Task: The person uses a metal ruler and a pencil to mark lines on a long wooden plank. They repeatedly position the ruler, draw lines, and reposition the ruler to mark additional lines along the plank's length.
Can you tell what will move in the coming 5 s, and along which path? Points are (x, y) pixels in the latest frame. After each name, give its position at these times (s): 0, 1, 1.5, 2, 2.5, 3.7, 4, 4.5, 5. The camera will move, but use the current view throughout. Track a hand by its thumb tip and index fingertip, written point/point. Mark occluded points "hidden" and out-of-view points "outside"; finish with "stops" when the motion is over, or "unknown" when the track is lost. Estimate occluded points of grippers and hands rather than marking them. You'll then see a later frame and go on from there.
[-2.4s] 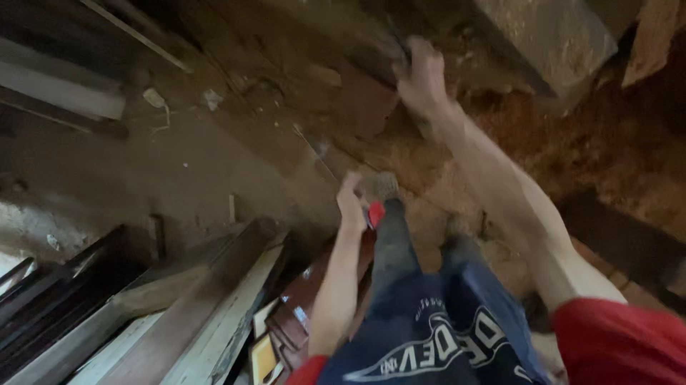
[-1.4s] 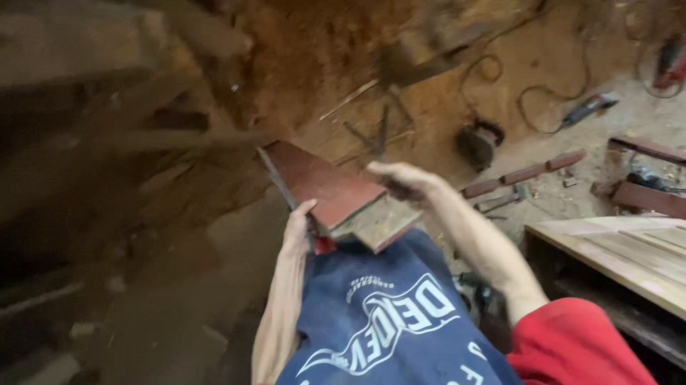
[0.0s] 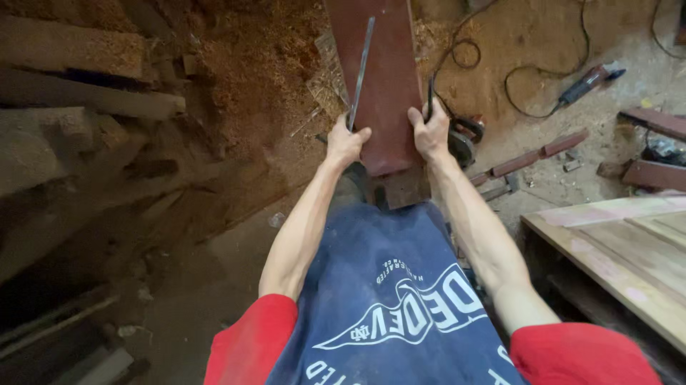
long reddish-brown wooden plank: (375, 64) (391, 89) (388, 93) (389, 99) (392, 89) (375, 45) (368, 10) (366, 8) (399, 94)
metal try square with red handle: (358, 91) (351, 83) (348, 81) (353, 79) (355, 76) (347, 82) (348, 82) (351, 78) (330, 132)
black pencil: (430, 98) (453, 42) (454, 44) (461, 44) (466, 44) (450, 55) (450, 50) (448, 45) (452, 118)
left hand: (368, 129)/(354, 114) (345, 87)/(337, 80) (332, 79)/(337, 72) (339, 73)/(341, 70) (339, 73)/(343, 70) (333, 78)/(336, 75) (336, 79)/(340, 76) (340, 75)/(346, 71) (317, 136)/(320, 130)
right hand: (411, 106)/(425, 113) (427, 52)/(432, 49) (421, 52)/(433, 62) (427, 52)/(433, 48) (427, 51)/(438, 58) (419, 56)/(430, 70) (421, 53)/(428, 67) (424, 51)/(432, 64) (437, 120)/(444, 123)

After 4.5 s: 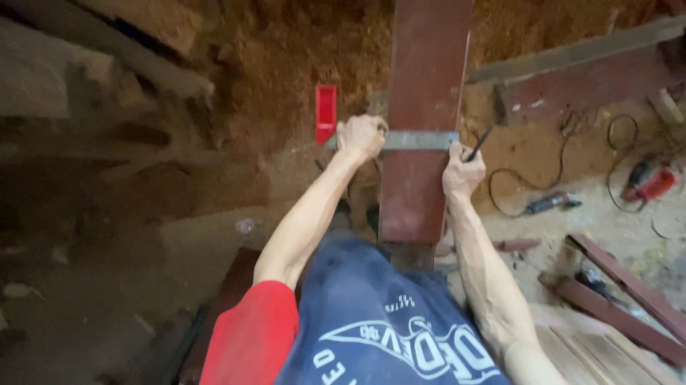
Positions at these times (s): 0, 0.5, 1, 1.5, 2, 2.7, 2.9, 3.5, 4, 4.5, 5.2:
long reddish-brown wooden plank: (426, 91) (420, 169) (416, 192) (416, 194) (413, 195) (415, 196) (417, 198) (412, 193) stops
metal try square with red handle: (388, 139) (351, 176) (379, 213) (375, 207) (375, 210) (378, 212) (379, 214) stops
black pencil: (478, 145) (461, 205) (491, 214) (472, 215) (473, 214) (477, 215) (481, 216) (422, 223) (417, 211) stops
left hand: (380, 134)/(385, 131) (338, 176)/(341, 171) (368, 207)/(372, 204) (364, 200)/(367, 198) (364, 203)/(368, 202) (366, 205)/(371, 204) (368, 207)/(373, 204) stops
right hand: (457, 143)/(459, 154) (448, 203)/(451, 206) (456, 212)/(469, 218) (440, 213)/(457, 224) (440, 215)/(455, 226) (443, 217)/(459, 227) (447, 219)/(460, 227) (402, 217)/(402, 211) (395, 210)/(396, 206) stops

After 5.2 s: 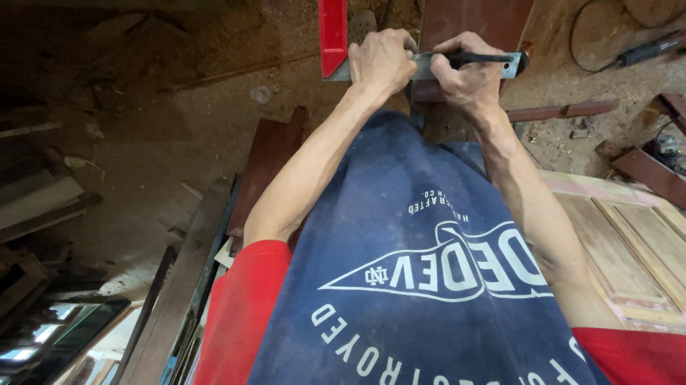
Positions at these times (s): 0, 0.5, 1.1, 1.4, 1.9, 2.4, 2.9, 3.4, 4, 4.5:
long reddish-brown wooden plank: (475, 19) (475, 19) (475, 19) (475, 19) (475, 19) outside outside outside outside outside
metal try square with red handle: (421, 67) (422, 67) (422, 66) (420, 66) (421, 60) outside outside outside outside outside
black pencil: (469, 57) (474, 56) (472, 54) (473, 52) (575, 59) (520, 24) (519, 71) outside outside outside
left hand: (407, 56)/(413, 51) (409, 54)/(413, 52) (410, 55)/(414, 52) (409, 55)/(413, 51) (401, 49)/(405, 47) outside outside outside outside outside
right hand: (441, 55)/(442, 50) (439, 56)/(442, 51) (440, 54)/(442, 50) (439, 55)/(441, 51) (572, 24)/(556, 22) outside/(528, 17) (523, 46)/(526, 60) outside outside outside

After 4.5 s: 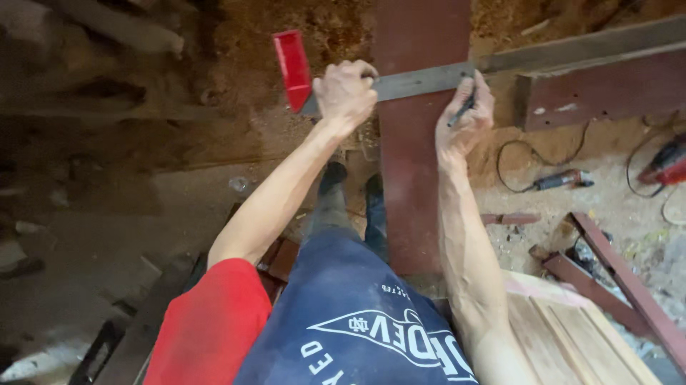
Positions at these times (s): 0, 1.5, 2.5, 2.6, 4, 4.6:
long reddish-brown wooden plank: (420, 107) (416, 77) (412, 76) (413, 75) (424, 79) (424, 179)
metal try square with red handle: (384, 88) (380, 89) outside outside (357, 111) (390, 220)
black pencil: (461, 111) (457, 112) outside outside (493, 131) (476, 245)
left hand: (370, 85)/(374, 77) (365, 82)/(370, 80) outside outside (342, 108)/(346, 101) (379, 214)/(382, 213)
right hand: (470, 81)/(479, 72) (469, 84)/(477, 75) outside outside (488, 119)/(503, 110) (476, 228)/(473, 215)

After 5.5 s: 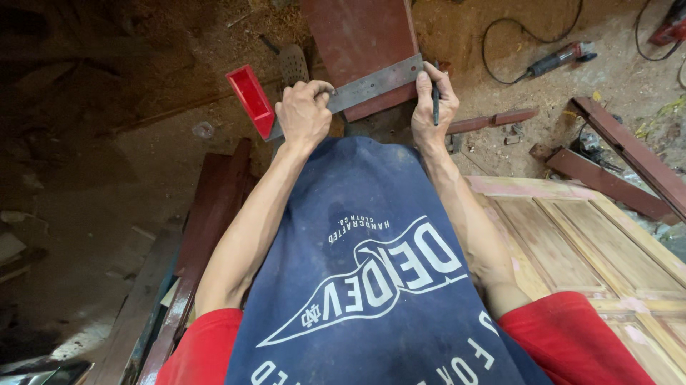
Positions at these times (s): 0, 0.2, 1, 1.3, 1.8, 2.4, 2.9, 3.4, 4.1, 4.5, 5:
long reddish-brown wooden plank: (362, 45) (362, 43) (372, 41) (374, 38) (369, 44) (356, 14) outside outside (162, 80) (76, 56) (91, 52)
metal try square with red handle: (341, 98) (343, 98) (344, 97) (344, 97) (343, 97) (340, 97) (304, 93) (259, 83) (153, 198) (167, 188) (146, 119)
black pencil: (435, 103) (435, 103) (448, 95) (445, 90) (443, 90) (439, 91) hidden hidden hidden hidden hidden
left hand: (325, 94)/(331, 91) (325, 95)/(331, 92) (328, 97)/(334, 91) (328, 96)/(334, 89) (327, 97)/(333, 92) (325, 99)/(331, 92) (290, 105)/(280, 97) (251, 101)/(244, 94) (161, 216)/(154, 215) (169, 207)/(166, 204) (132, 138)/(128, 134)
right hand: (422, 74)/(424, 64) (422, 74)/(424, 64) (431, 69)/(435, 60) (426, 65)/(428, 59) (425, 69)/(426, 62) (424, 70)/(425, 62) (386, 41)/(394, 31) (338, 45)/(363, 34) (113, 60)/(122, 72) (13, 18)/(29, 41) (145, 40)/(156, 48)

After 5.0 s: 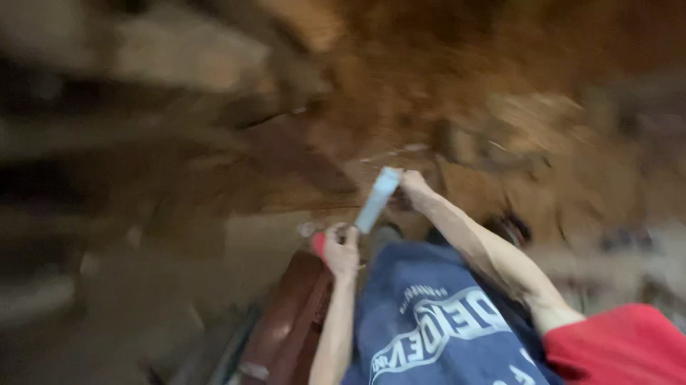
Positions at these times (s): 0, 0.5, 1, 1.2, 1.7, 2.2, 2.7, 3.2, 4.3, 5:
metal try square with red handle: (368, 216) (512, 206) (648, 212) (664, 191) (664, 130) (663, 125) (671, 124) stops
left hand: (353, 228)/(345, 224) (499, 203)/(483, 192) (641, 206)/(616, 198) (656, 184)/(634, 180) (656, 123)/(639, 122) (650, 121)/(642, 110) (656, 119)/(652, 112) stops
right hand: (386, 166)/(385, 171) (562, 205)/(548, 206) outside/(673, 235) outside/(673, 231) outside outside outside outside outside outside

